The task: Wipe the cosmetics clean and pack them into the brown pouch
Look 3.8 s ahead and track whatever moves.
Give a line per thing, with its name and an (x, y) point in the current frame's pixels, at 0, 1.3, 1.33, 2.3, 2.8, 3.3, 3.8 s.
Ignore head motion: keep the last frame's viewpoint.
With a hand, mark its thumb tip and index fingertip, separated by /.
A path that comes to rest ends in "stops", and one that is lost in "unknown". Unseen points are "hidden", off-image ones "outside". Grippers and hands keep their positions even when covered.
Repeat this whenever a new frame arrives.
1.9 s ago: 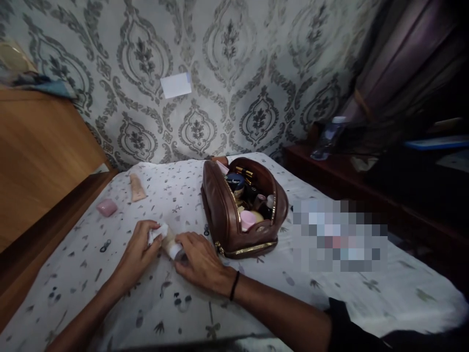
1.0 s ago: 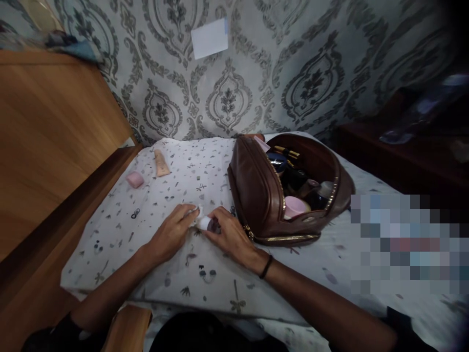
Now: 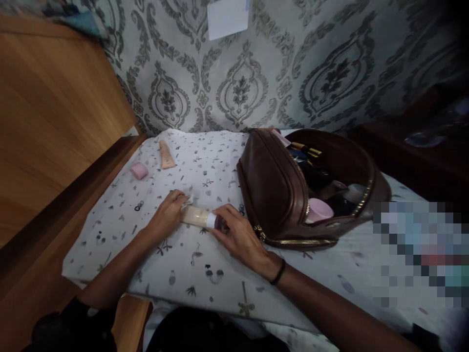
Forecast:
cream tube with white cap: (198, 217) (204, 213) (207, 215) (203, 215) (210, 217) (202, 216) (202, 214)
crumpled white wipe: (187, 202) (190, 201) (202, 209) (189, 201) (219, 215) (187, 204) (183, 207)
left hand: (178, 204)/(192, 201) (180, 212)/(193, 197) (185, 215)/(198, 200) (184, 204)/(193, 198) (206, 222)/(223, 214) (183, 205)/(191, 199) (177, 211)/(186, 203)
right hand: (212, 228)/(210, 220) (215, 214)/(214, 215) (215, 214)/(214, 215) (214, 221)/(215, 218) (215, 227)/(215, 207) (216, 228)/(209, 215) (215, 226)/(210, 215)

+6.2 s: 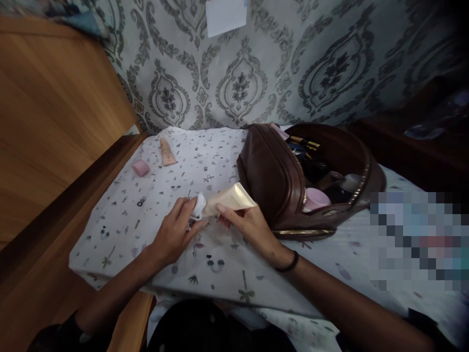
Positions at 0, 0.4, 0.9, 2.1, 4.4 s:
cream tube with white cap: (227, 201) (220, 211) (208, 253) (269, 212) (319, 131)
crumpled white wipe: (198, 206) (194, 209) hidden hidden (231, 209)
left hand: (203, 218)/(202, 199) (197, 202)/(197, 217) (197, 200)/(189, 225) (226, 216)/(224, 208) (243, 204)/(232, 214)
right hand: (214, 205)/(220, 213) (213, 218)/(206, 211) (214, 240)/(193, 231) (258, 233)/(246, 192) (319, 140)/(305, 131)

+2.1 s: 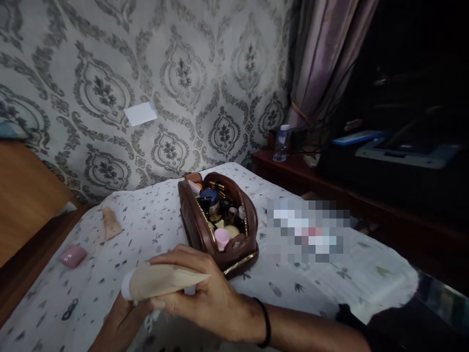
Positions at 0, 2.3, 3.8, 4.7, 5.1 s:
cream tube with white cap: (161, 281) (215, 184) (213, 180) (205, 188) (206, 186)
crumpled white wipe: hidden (173, 269) hidden (196, 217) (195, 217)
left hand: (156, 287)/(163, 273) (181, 260)/(176, 274) (200, 205)/(213, 203) stops
right hand: (144, 312)/(145, 267) (215, 189)/(208, 183) (217, 179)/(215, 175) (209, 195)/(209, 192) (211, 190)/(207, 188)

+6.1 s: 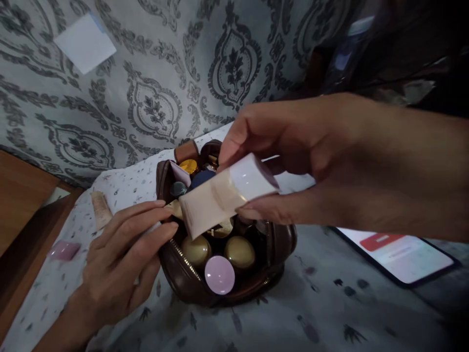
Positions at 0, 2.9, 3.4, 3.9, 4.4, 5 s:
cream tube with white cap: (226, 195) (177, 225) stops
crumpled white wipe: hidden (54, 257) (87, 295) (104, 300) (117, 295) (129, 301)
round pink jar: (64, 251) hidden (132, 267) (154, 266) (158, 280) (157, 270)
left hand: (155, 241)/(178, 229) (63, 252)/(62, 243) (101, 281)/(114, 257) (87, 287)/(111, 257) (126, 291)/(137, 283) (121, 278)/(143, 250)
right hand: (237, 200)/(228, 169) (132, 340)/(132, 345) (106, 329)/(123, 285) (133, 307)/(143, 278) (148, 304)/(145, 285) (131, 303)/(145, 267)

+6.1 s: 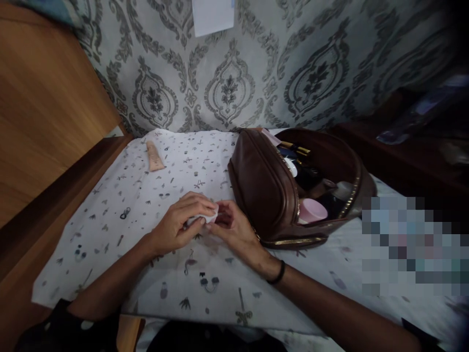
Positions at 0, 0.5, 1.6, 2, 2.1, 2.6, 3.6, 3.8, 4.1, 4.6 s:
crumpled white wipe: (205, 216) (197, 208) (191, 215) (192, 226) (193, 227) (190, 227) (183, 212) (190, 217) (186, 212) (190, 206)
round pink jar: (211, 219) (202, 222) (208, 212) (211, 209) (211, 210) (210, 210) (204, 216) (213, 205) (207, 212) (210, 216)
left hand: (206, 217)/(217, 218) (200, 202)/(206, 208) (206, 224)/(209, 210) (211, 222)/(208, 224) (212, 222)/(209, 224) (209, 224)/(204, 226) (196, 193)/(186, 210) (202, 205)/(194, 222) (197, 192)/(191, 208) (199, 195)/(199, 207)
right hand: (204, 224)/(213, 208) (199, 238)/(206, 211) (209, 227)/(211, 200) (210, 223)/(213, 200) (210, 223)/(213, 201) (210, 223)/(213, 201) (209, 226)/(213, 201) (216, 214)/(221, 194) (208, 225)/(214, 195) (203, 232)/(215, 211)

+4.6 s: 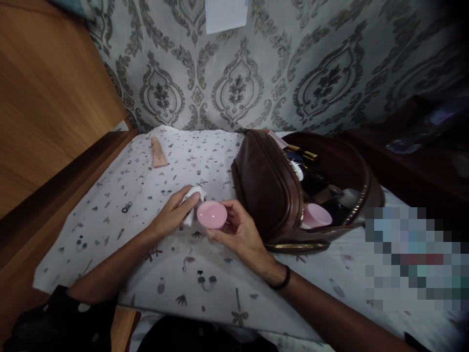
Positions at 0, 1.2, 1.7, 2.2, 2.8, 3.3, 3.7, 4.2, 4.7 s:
crumpled white wipe: (192, 203) (202, 226) (195, 209) (208, 223) (190, 214) (201, 219) (203, 222) stops
round pink jar: (212, 215) (218, 225) (214, 217) (219, 228) (225, 245) (372, 155) (352, 167) (332, 167) (315, 173)
left hand: (202, 193)/(200, 205) (208, 232)/(216, 232) (203, 206)/(205, 206) (215, 226)/(223, 214) (203, 203)/(192, 216) (211, 214)/(199, 223) (213, 216)/(202, 224) (214, 218)/(204, 227) (216, 218)/(205, 227)
right hand: (204, 230)/(216, 210) (202, 240)/(207, 218) (204, 233)/(212, 205) (203, 239)/(205, 220) (214, 266)/(232, 214) (355, 169)/(353, 136) (342, 178)/(345, 155) (333, 180)/(327, 165) (317, 186)/(308, 165)

